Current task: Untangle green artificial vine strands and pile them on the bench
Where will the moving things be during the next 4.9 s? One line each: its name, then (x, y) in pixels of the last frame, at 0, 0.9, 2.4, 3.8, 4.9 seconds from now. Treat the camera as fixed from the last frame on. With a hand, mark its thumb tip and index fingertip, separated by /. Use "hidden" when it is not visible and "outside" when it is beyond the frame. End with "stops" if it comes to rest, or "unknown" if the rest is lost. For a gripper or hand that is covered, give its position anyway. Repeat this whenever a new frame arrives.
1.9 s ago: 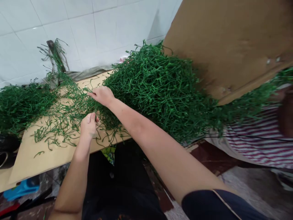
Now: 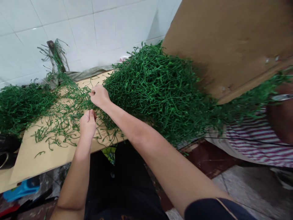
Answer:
green artificial vine strand: (87, 101) (88, 98) (96, 100) (99, 100) (92, 98)
left hand: (93, 111)/(95, 121) (95, 101)/(99, 105) (105, 111)/(105, 119) (105, 112)/(102, 120) (87, 103)/(89, 109)
right hand: (91, 92)/(92, 97) (95, 96)/(100, 100) (102, 91)/(99, 91) (109, 83)/(107, 82) (100, 85)/(99, 86)

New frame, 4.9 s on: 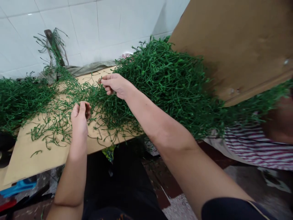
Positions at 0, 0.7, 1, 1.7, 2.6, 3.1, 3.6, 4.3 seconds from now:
green artificial vine strand: (94, 95) (94, 96) (103, 96) (92, 94) (98, 97) (98, 99) (100, 98) (104, 93)
left hand: (88, 100)/(90, 107) (103, 102)/(104, 111) (111, 112)/(107, 123) (90, 102)/(92, 103) (98, 107)/(98, 116) (111, 101)/(110, 103) (113, 110)/(110, 117) (114, 108)/(110, 104)
right hand: (102, 81)/(102, 82) (96, 94)/(101, 98) (109, 79)/(111, 84) (101, 90)/(103, 94) (113, 78)/(115, 82) (105, 88)/(108, 92) (113, 81)/(114, 82) (112, 86)/(119, 89)

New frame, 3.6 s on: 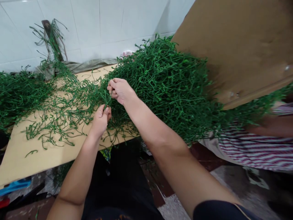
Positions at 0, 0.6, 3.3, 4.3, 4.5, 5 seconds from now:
green artificial vine strand: (101, 97) (105, 92) (74, 84) (71, 89) (71, 89) hidden
left hand: (114, 110)/(111, 116) (115, 108)/(110, 103) (52, 78)/(54, 81) (54, 84)/(55, 86) (54, 92)/(52, 90) (31, 102)/(26, 86)
right hand: (114, 79)/(116, 81) (113, 84)/(121, 88) (103, 88)/(109, 95) (117, 94)/(117, 98) (121, 88)/(122, 93) (139, 75)/(140, 82)

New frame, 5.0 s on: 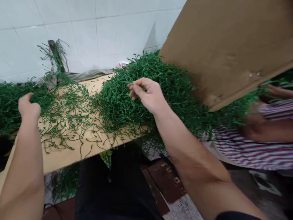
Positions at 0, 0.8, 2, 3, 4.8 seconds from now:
green artificial vine strand: (128, 89) (104, 101) (103, 98) (96, 102) (91, 114)
left hand: (37, 109)/(33, 95) (103, 102)/(103, 103) (115, 108)/(103, 92) unknown
right hand: (132, 84)/(134, 90) (110, 106)/(107, 100) (111, 99)/(107, 92) (112, 105)/(123, 108) (106, 118)/(112, 124)

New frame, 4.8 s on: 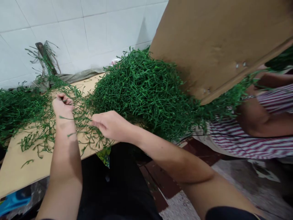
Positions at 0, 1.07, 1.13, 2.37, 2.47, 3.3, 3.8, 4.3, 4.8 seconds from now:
green artificial vine strand: (80, 116) (87, 107) (90, 104) (98, 98) (99, 98) (85, 108) (86, 105) (79, 116) (96, 104)
left hand: (63, 92)/(62, 96) (61, 90)/(64, 96) (61, 90)/(64, 96) (95, 98)/(94, 107) (97, 100)/(97, 109) (63, 98)/(67, 106) (73, 92)/(78, 101) (47, 91)/(53, 99) (100, 108)/(98, 116)
right hand: (93, 119)/(100, 125) (100, 109)/(107, 117) (104, 107)/(109, 116) (102, 90)/(105, 95) (99, 89)/(102, 93) (93, 100)/(95, 105) (87, 109)/(92, 110) (94, 128)/(100, 130) (96, 96)/(101, 101)

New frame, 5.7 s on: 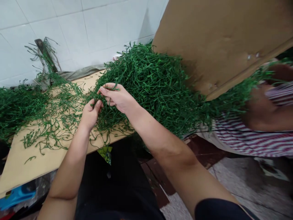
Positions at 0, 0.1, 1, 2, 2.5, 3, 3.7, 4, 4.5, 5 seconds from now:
green artificial vine strand: (97, 98) (97, 97) (89, 99) (85, 97) (79, 100) (95, 95) (88, 103) (74, 106) (98, 95) (103, 94)
left hand: (105, 101)/(102, 107) (102, 100)/(100, 108) (75, 92)/(77, 105) (55, 78)/(61, 90) (67, 81)/(71, 95) (84, 91)/(85, 101) (84, 88)/(85, 99) (34, 82)/(45, 97) (88, 93)/(90, 98) (95, 91)/(92, 97)
right hand: (96, 87)/(100, 93) (96, 86)/(102, 91) (103, 85)/(103, 93) (96, 93)/(105, 108) (93, 106)/(99, 102) (111, 76)/(115, 83) (94, 106)/(98, 114) (103, 108)/(110, 116) (124, 59)/(123, 77) (127, 60)/(128, 75)

